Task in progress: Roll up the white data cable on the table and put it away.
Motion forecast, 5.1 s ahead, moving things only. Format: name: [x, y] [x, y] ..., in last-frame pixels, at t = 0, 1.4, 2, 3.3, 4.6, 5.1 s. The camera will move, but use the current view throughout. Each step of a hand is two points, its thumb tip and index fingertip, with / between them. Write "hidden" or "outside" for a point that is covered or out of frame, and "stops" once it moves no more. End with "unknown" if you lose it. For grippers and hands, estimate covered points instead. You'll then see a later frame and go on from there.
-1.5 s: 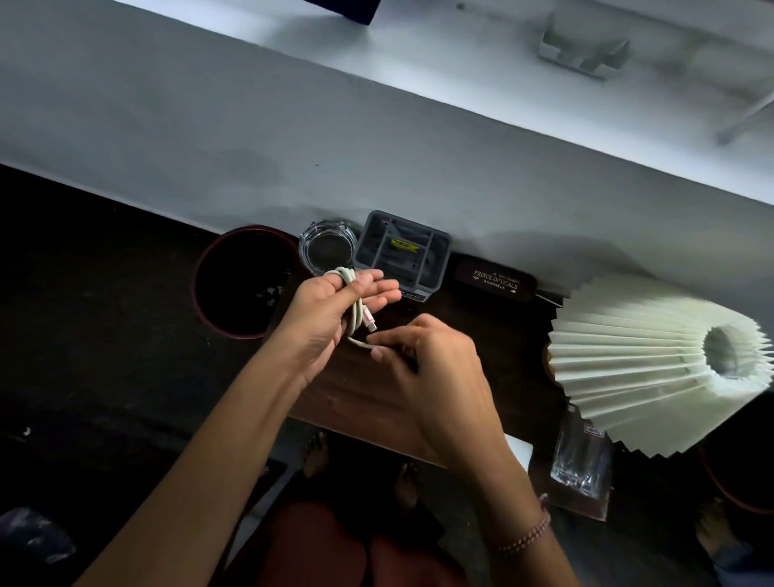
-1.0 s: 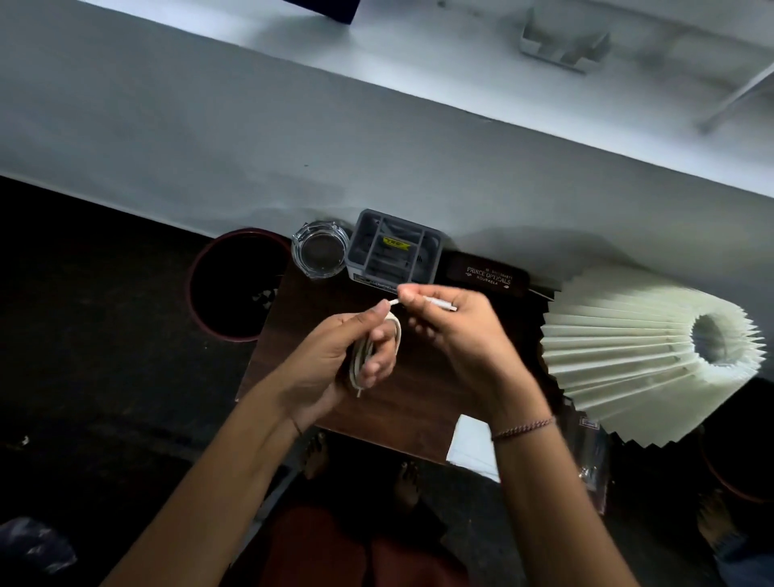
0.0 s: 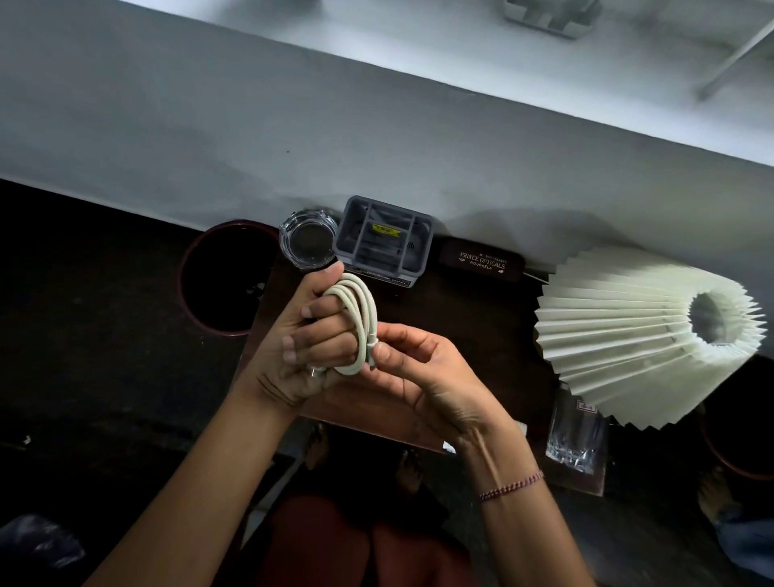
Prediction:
white data cable: [359, 322] [427, 335] [447, 347] [449, 350] [455, 350] [470, 373]
left hand: [365, 274]/[315, 322] [426, 296]/[412, 350] [486, 343]/[436, 376] [453, 314]/[449, 358] [448, 305]/[443, 351] [496, 370]/[458, 399]
right hand: [369, 356]/[355, 333] [406, 344]/[406, 339] [426, 357]/[423, 355] [444, 367]/[444, 341] [450, 372]/[454, 348] [439, 384]/[431, 380]

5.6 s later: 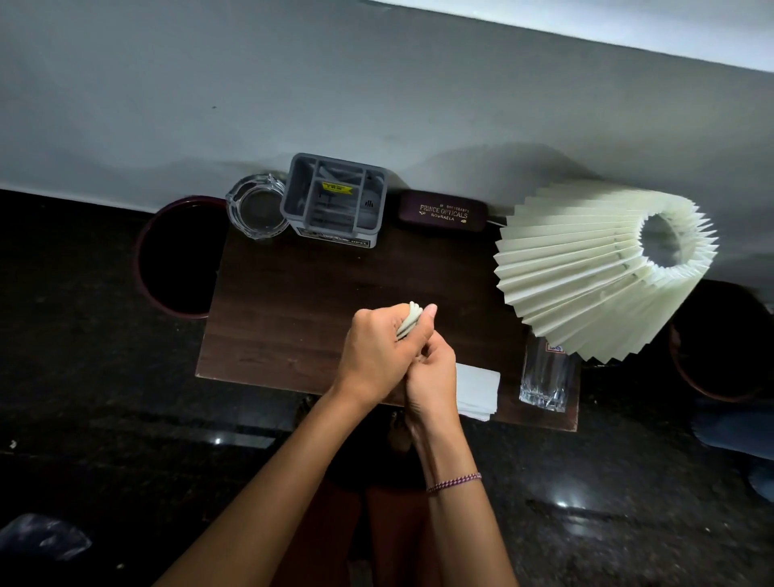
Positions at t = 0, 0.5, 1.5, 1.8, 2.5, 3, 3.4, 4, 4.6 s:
white data cable: [410, 320] [392, 308] [398, 303] [407, 303] [397, 296] [392, 299] [389, 311] [397, 318] [396, 333]
left hand: [430, 304]/[403, 346] [413, 286]/[401, 338] [398, 256]/[387, 308] [392, 270]/[399, 289] [397, 275]/[397, 271] [392, 275]/[396, 272] [398, 287]/[402, 283] [404, 298]/[402, 293] [402, 317]/[402, 314]
right hand: [398, 338]/[389, 332] [406, 340]/[390, 321] [396, 320]/[399, 305] [418, 302]/[420, 293] [416, 286]/[413, 272] [414, 296]/[410, 286] [396, 315]/[394, 310] [402, 311]/[408, 308] [401, 325]/[408, 325]

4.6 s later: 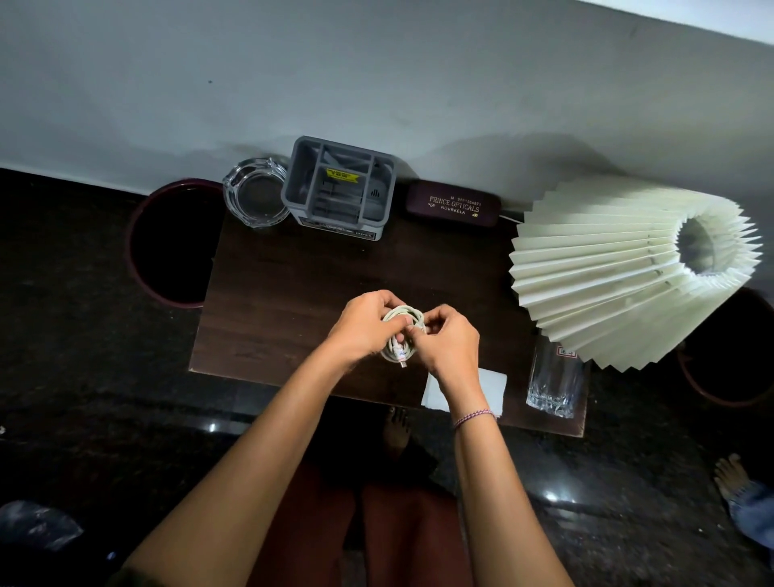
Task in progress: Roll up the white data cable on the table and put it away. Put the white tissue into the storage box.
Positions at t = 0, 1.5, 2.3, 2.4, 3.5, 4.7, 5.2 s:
white data cable: [402, 333] [404, 321] [406, 306] [402, 302] [399, 300] [437, 252] [428, 251]
left hand: [408, 316]/[409, 312] [407, 302]/[413, 307] [410, 281]/[418, 280] [405, 277]/[409, 278] [394, 268]/[388, 271] [408, 255]/[412, 256] [403, 282]/[404, 278]
right hand: [407, 324]/[414, 325] [409, 312]/[417, 309] [423, 302]/[424, 295] [421, 301]/[422, 292] [417, 303]/[412, 270] [456, 261]/[455, 246] [471, 347]/[476, 326]

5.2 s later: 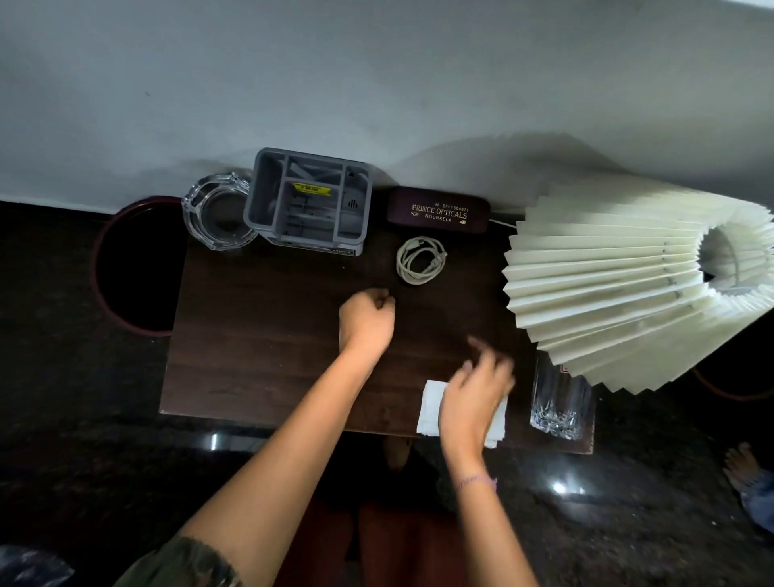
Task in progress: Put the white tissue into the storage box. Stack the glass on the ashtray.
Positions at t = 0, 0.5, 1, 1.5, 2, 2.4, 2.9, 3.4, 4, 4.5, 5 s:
folded white tissue: [435, 409] [439, 369] [428, 319] [389, 197] [374, 183] [364, 194] stops
clear drinking glass: [560, 398] [560, 398] [560, 398] [560, 398] [560, 398] [560, 398] [560, 398] [564, 402] [451, 402] [186, 231] [183, 170]
left hand: [389, 300]/[390, 294] [387, 366]/[396, 337] [394, 369]/[399, 317] [369, 269]/[357, 219] [352, 246]/[351, 207] [337, 242]/[341, 223] [476, 372]/[477, 346] [552, 386]/[534, 369] [447, 413]/[431, 379] [170, 279]/[159, 221] [180, 200]/[160, 158]
right hand: [466, 368]/[471, 343] [471, 379]/[475, 346] [432, 327]/[441, 336] [385, 204]/[398, 208] [358, 183]/[371, 194] [393, 201]/[388, 215] [502, 402]/[494, 401] [573, 386]/[582, 382] [454, 415]/[465, 389] [172, 275]/[216, 209] [202, 195]/[214, 185]

